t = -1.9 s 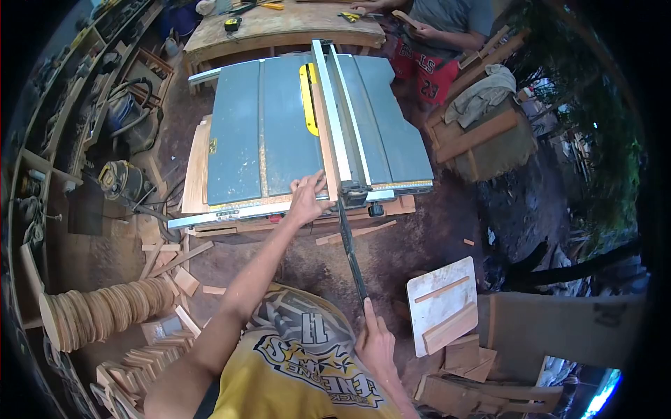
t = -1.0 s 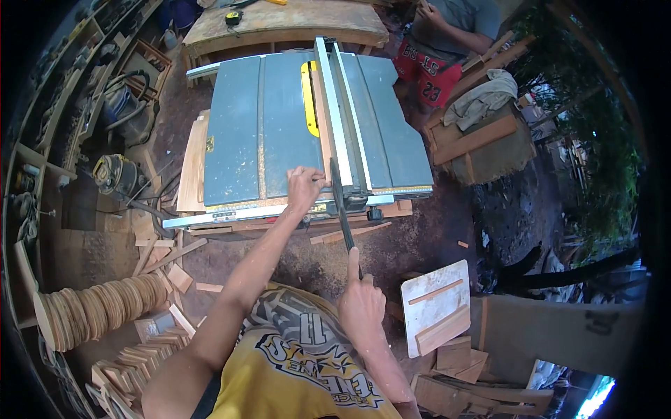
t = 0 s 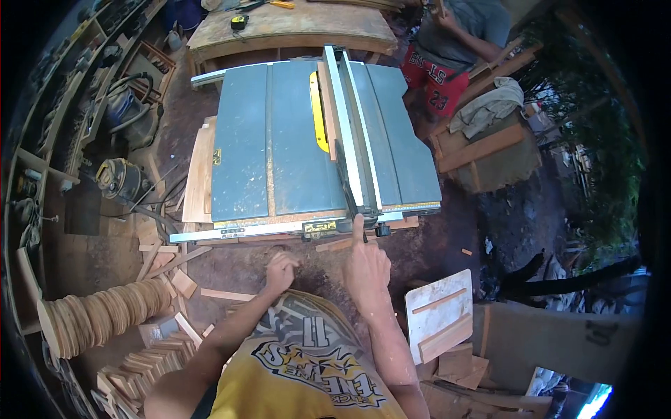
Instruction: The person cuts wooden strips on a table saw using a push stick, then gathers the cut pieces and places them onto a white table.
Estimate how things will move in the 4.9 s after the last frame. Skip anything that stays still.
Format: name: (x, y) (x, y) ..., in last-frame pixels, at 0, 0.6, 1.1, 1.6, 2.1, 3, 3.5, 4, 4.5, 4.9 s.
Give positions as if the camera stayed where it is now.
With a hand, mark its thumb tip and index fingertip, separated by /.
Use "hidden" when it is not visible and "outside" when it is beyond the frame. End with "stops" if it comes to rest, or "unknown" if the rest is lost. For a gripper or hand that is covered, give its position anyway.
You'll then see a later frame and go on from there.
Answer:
black push stick: (347, 186) (342, 160) (336, 137) (331, 107) (323, 74) (334, 111) (384, 182) (351, 171) (289, 155) (363, 232)
narrow wooden strip: (328, 111) (325, 97) (323, 84) (321, 67) (318, 50) (310, 27) stops
wide curved wooden plank: hidden hidden hidden hidden hidden (218, 170) (218, 170) (220, 175) (213, 166) (306, 226)
left hand: (288, 263)/(295, 264) (260, 229)/(274, 222) (259, 229)/(274, 224) (257, 239)/(272, 240) (225, 286)/(236, 289) (236, 256)/(237, 260) (173, 199)/(177, 201) (216, 180)/(208, 184) (246, 214)/(227, 204) (282, 197)/(306, 208)
right hand: (356, 259)/(367, 219) (356, 217)/(361, 185) (354, 186)/(355, 160) (345, 137)/(345, 124) (337, 91)/(337, 90) (341, 176)/(364, 149) (336, 262)/(341, 262) (316, 257)/(322, 258) (265, 266)/(287, 253) (340, 315)/(354, 312)

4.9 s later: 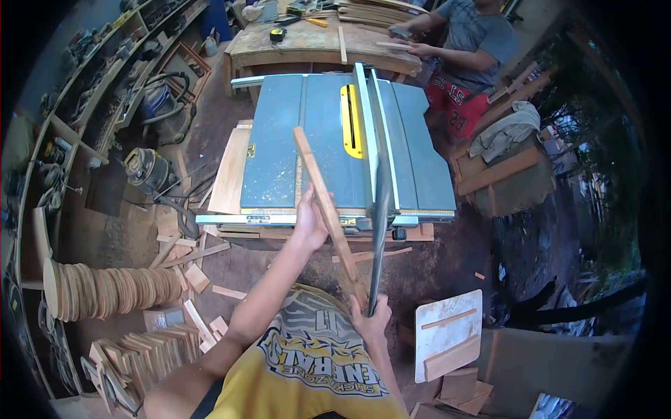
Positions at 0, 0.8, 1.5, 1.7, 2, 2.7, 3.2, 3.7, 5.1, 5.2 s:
black push stick: (381, 225) (414, 262) (377, 299) (369, 300) (384, 301) (386, 303) (401, 282) (412, 293) (388, 321) (388, 315)
wide curved wooden plank: (329, 215) (344, 233) (362, 239) (360, 241) (356, 243) (360, 244) (377, 251) (386, 239) (372, 240) (372, 236)
left hand: (310, 184)/(331, 196) (334, 210)/(344, 212) (361, 226)/(356, 224) (360, 225)/(363, 233) (360, 229)/(354, 233) (357, 234)/(351, 226) (364, 232)/(377, 232) (364, 214)/(385, 220) (353, 217)/(364, 218) (355, 214)/(366, 215)
right hand: (352, 303)/(366, 302) (361, 312)/(372, 319) (376, 310)/(367, 308) (368, 309)/(357, 311) (367, 308)/(356, 307) (370, 308)/(361, 305) (405, 306)/(383, 296) (425, 281)/(393, 261) (397, 297)/(385, 293) (398, 294)/(384, 283)

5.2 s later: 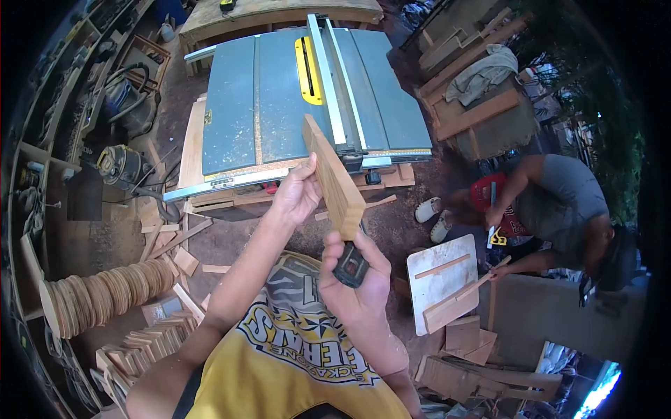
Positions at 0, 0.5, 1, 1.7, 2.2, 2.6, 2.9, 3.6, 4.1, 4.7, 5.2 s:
black push stick: (352, 260) (355, 255) (375, 239) (364, 214) (382, 214) (385, 213) (386, 221) (389, 245) stops
wide curved wooden plank: (332, 176) (343, 174) (325, 172) (323, 156) (322, 156) (322, 156) (321, 162) (326, 183) stops
left hand: (311, 155)/(325, 156) (317, 149)/(326, 153) (324, 169)/(306, 151) (318, 152)/(305, 134) (318, 152)/(305, 133) (293, 160)/(293, 171) (265, 194)/(277, 195) (267, 182)/(273, 181) (269, 179)/(274, 177) (327, 139)/(325, 123) (319, 163)/(318, 153)
right hand: (361, 233)/(342, 221) (370, 220)/(347, 206) (355, 243)/(339, 239) (336, 223)/(328, 219) (337, 216)/(345, 222) (337, 216)/(346, 221) (337, 227)/(348, 233) (342, 252)/(352, 259) stops

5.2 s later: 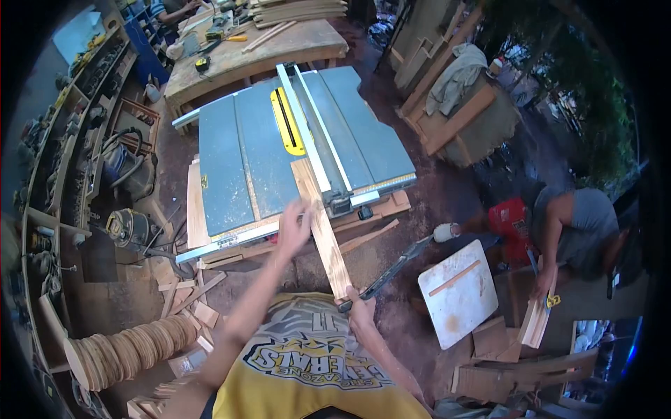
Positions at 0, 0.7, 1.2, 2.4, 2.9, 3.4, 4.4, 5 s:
black push stick: (391, 271) (387, 276) (389, 273) (400, 236) (384, 210) (386, 212) (380, 207) (381, 216)
wide curved wooden plank: (321, 228) (321, 228) (321, 227) (316, 215) (313, 206) stops
left hand: (310, 212)/(307, 203) (256, 246)/(271, 237) (280, 243)/(289, 246) (308, 228)/(294, 185) (309, 220)/(293, 181) stops
right hand: (349, 288)/(357, 292) (349, 289)/(359, 293) (349, 287)/(359, 293) (337, 284)/(353, 280) (337, 277)/(351, 272) (333, 273)/(350, 268) (334, 275)/(345, 259) (335, 275)/(344, 258)

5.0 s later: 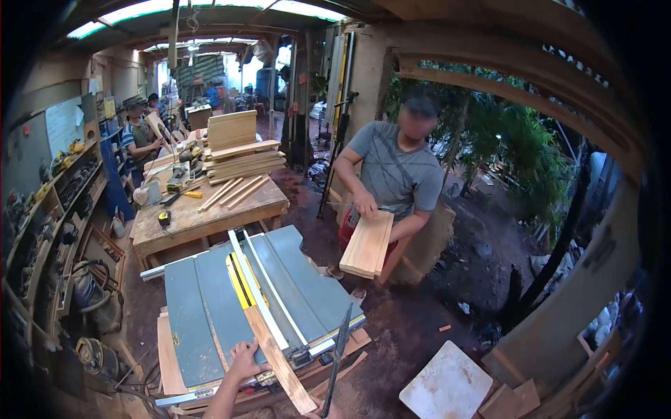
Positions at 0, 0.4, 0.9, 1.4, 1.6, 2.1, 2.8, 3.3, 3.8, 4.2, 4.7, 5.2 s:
black push stick: (339, 358) (333, 361) (346, 370) (344, 355) (345, 359) (348, 369) (445, 368) (400, 337) (325, 312) (317, 291) (304, 290) (304, 287)
wide curved wooden plank: (277, 359) (279, 365) (280, 367) (279, 364) (279, 363) (284, 371) (356, 412) (304, 355) (196, 351) (192, 343) (193, 350) (193, 350)
left hand: (274, 373)/(255, 342) (273, 375)/(257, 343) (273, 377)/(261, 345) (273, 372)/(258, 342) (275, 373)/(257, 342) (281, 385)/(266, 366) (234, 389)/(243, 383) (274, 382)/(278, 368) (195, 347)/(190, 344) (202, 353)/(188, 349) (308, 315)/(305, 312) (332, 314)/(318, 306)
right hand: (309, 413)/(314, 399) (309, 418)/(317, 400) outside/(319, 404) (312, 417)/(315, 401) (313, 418)/(321, 415) (318, 418)/(333, 417) outside (376, 402)/(393, 394) (321, 357)/(333, 358) (336, 325)/(340, 310) (327, 322)/(327, 306) (360, 312)/(357, 312)

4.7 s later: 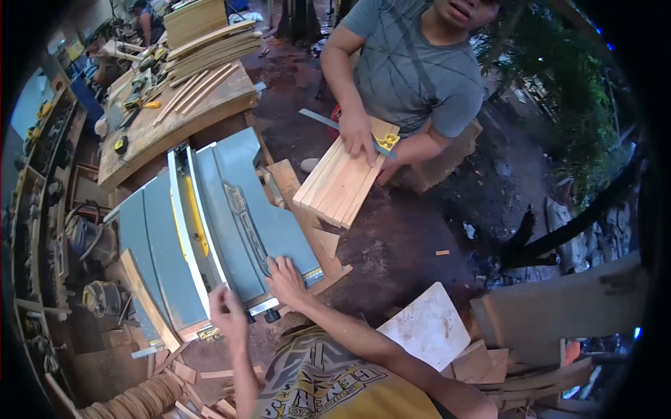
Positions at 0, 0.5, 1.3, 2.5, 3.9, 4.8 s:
bunch of cut wooden strips: (196, 90) (196, 90) (196, 90) (188, 97) (185, 87) (193, 117)
left hand: (228, 292)/(226, 286) (276, 270)/(258, 260) (272, 254)/(255, 245) (237, 141)/(230, 135) (212, 64)/(199, 74) (215, 97)/(208, 105)
right hand: (269, 281)/(271, 259) (307, 279)/(305, 277) (363, 227)/(359, 225) (198, 94)/(189, 95) (222, 106)/(216, 82) (233, 130)/(224, 103)

